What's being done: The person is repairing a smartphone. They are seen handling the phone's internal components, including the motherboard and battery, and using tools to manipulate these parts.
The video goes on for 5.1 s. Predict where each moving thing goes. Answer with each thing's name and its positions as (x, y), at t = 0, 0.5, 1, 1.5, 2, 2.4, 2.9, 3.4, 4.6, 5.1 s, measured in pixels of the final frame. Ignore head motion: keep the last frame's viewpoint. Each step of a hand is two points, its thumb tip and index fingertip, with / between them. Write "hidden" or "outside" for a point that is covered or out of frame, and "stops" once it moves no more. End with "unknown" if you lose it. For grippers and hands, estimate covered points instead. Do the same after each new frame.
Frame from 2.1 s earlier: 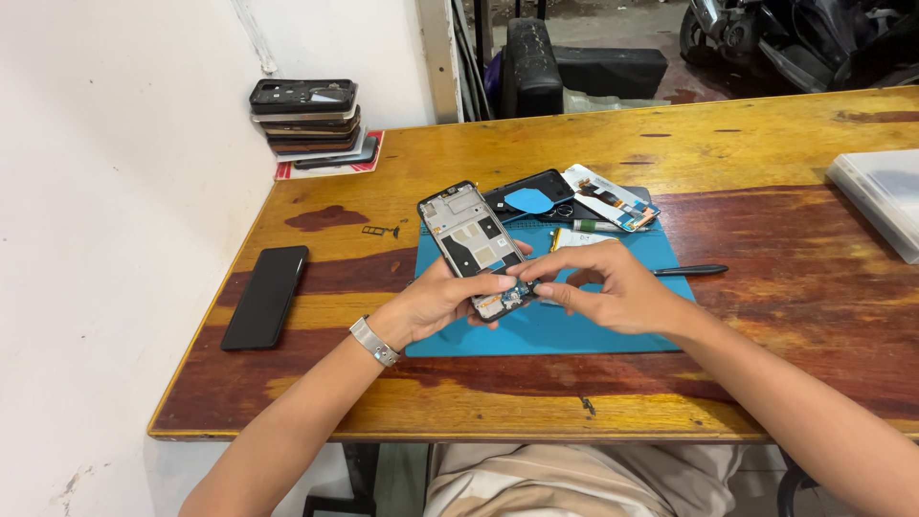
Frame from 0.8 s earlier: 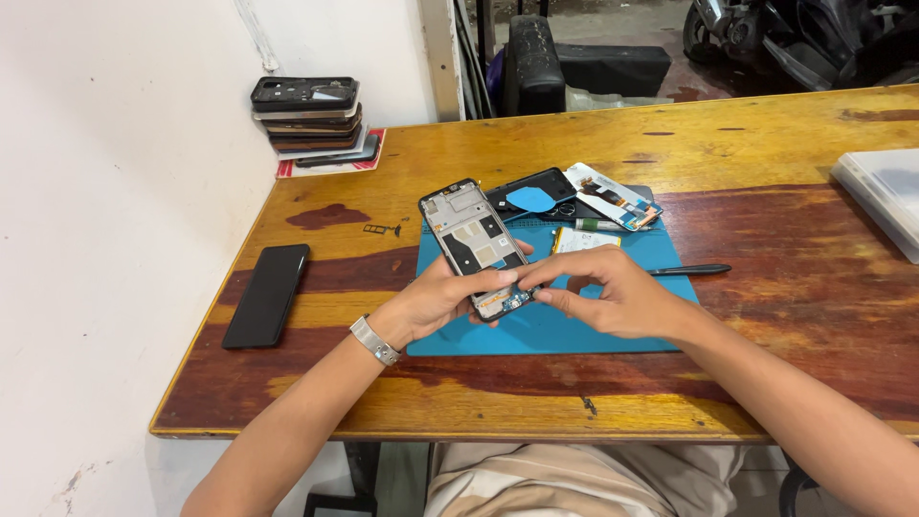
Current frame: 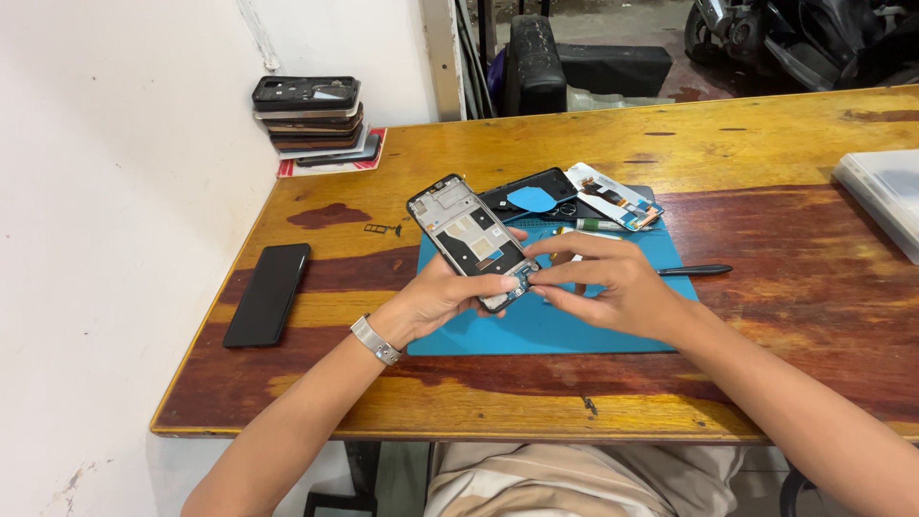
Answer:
opened smartphone frame with blue circuit board: (472, 243) (467, 236) (468, 237) (455, 227) (466, 239) (478, 239) (525, 281) (522, 296) stops
left hand: (510, 282)/(519, 237) (512, 281)/(512, 226) (511, 274)/(514, 230) (500, 260)/(490, 234) (515, 272)/(520, 239) (509, 279)/(524, 259) (501, 244)/(521, 238) (519, 266)/(523, 241) stops
right hand: (544, 294)/(532, 280) (540, 296)/(539, 265) (537, 291)/(530, 272) (534, 287)/(534, 256) (532, 269)/(540, 272) (552, 246)/(551, 247) (574, 224)/(554, 211) (547, 255)/(546, 219) (555, 248)/(556, 239) (551, 254)/(553, 239)

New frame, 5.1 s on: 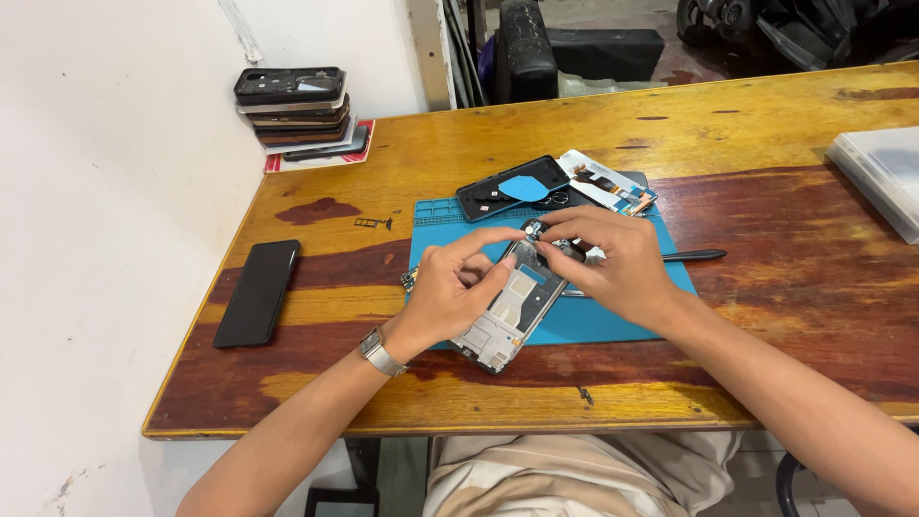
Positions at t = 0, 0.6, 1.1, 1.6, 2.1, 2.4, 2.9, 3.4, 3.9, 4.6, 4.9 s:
opened smartphone frame with blue circuit board: (514, 299) (511, 297) (511, 299) (512, 300) (526, 313) (525, 319) (525, 320) (530, 312) stops
left hand: (510, 265)/(523, 234) (510, 261)/(523, 229) (510, 261)/(527, 233) (504, 258)/(521, 231) (493, 238)/(513, 254) (505, 251)/(515, 266) (507, 253)/(507, 273) (498, 241)/(506, 269) (504, 256)/(515, 253) (503, 251)/(510, 259) (505, 251)/(509, 263)
right hand: (545, 248)/(547, 233) (548, 256)/(546, 239) (547, 257)/(544, 236) (548, 240)/(539, 218) (544, 249)/(534, 227) (537, 258)/(521, 247) (539, 255)/(529, 246) (536, 257)/(532, 249) (543, 249)/(539, 240) (543, 257)/(541, 252) (542, 261)/(538, 252)

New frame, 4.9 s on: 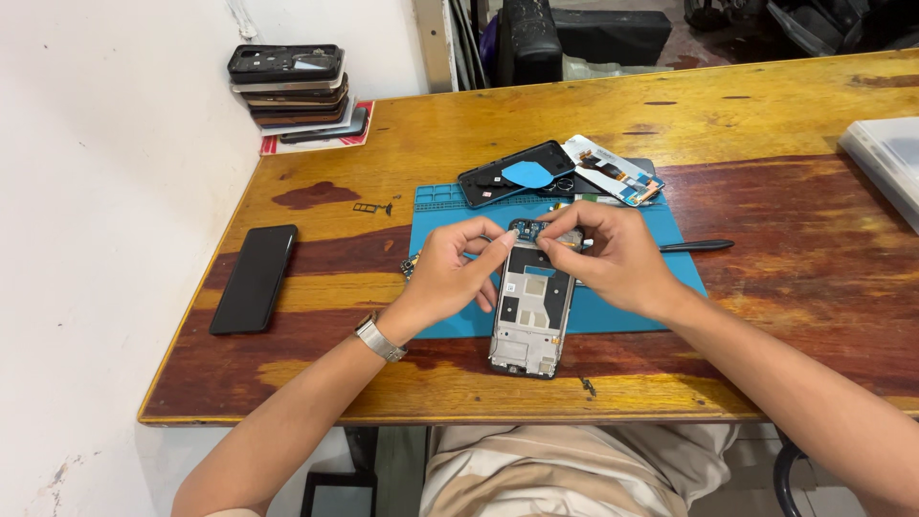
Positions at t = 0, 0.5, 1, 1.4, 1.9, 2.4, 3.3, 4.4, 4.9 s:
right hand: (547, 251)/(543, 241) (543, 256)/(540, 246) (547, 251)/(541, 220) (545, 250)/(537, 229) (544, 248)/(536, 229) (545, 248)/(537, 228) (548, 241)/(540, 225) (545, 242)/(540, 226) (542, 246)/(534, 229)

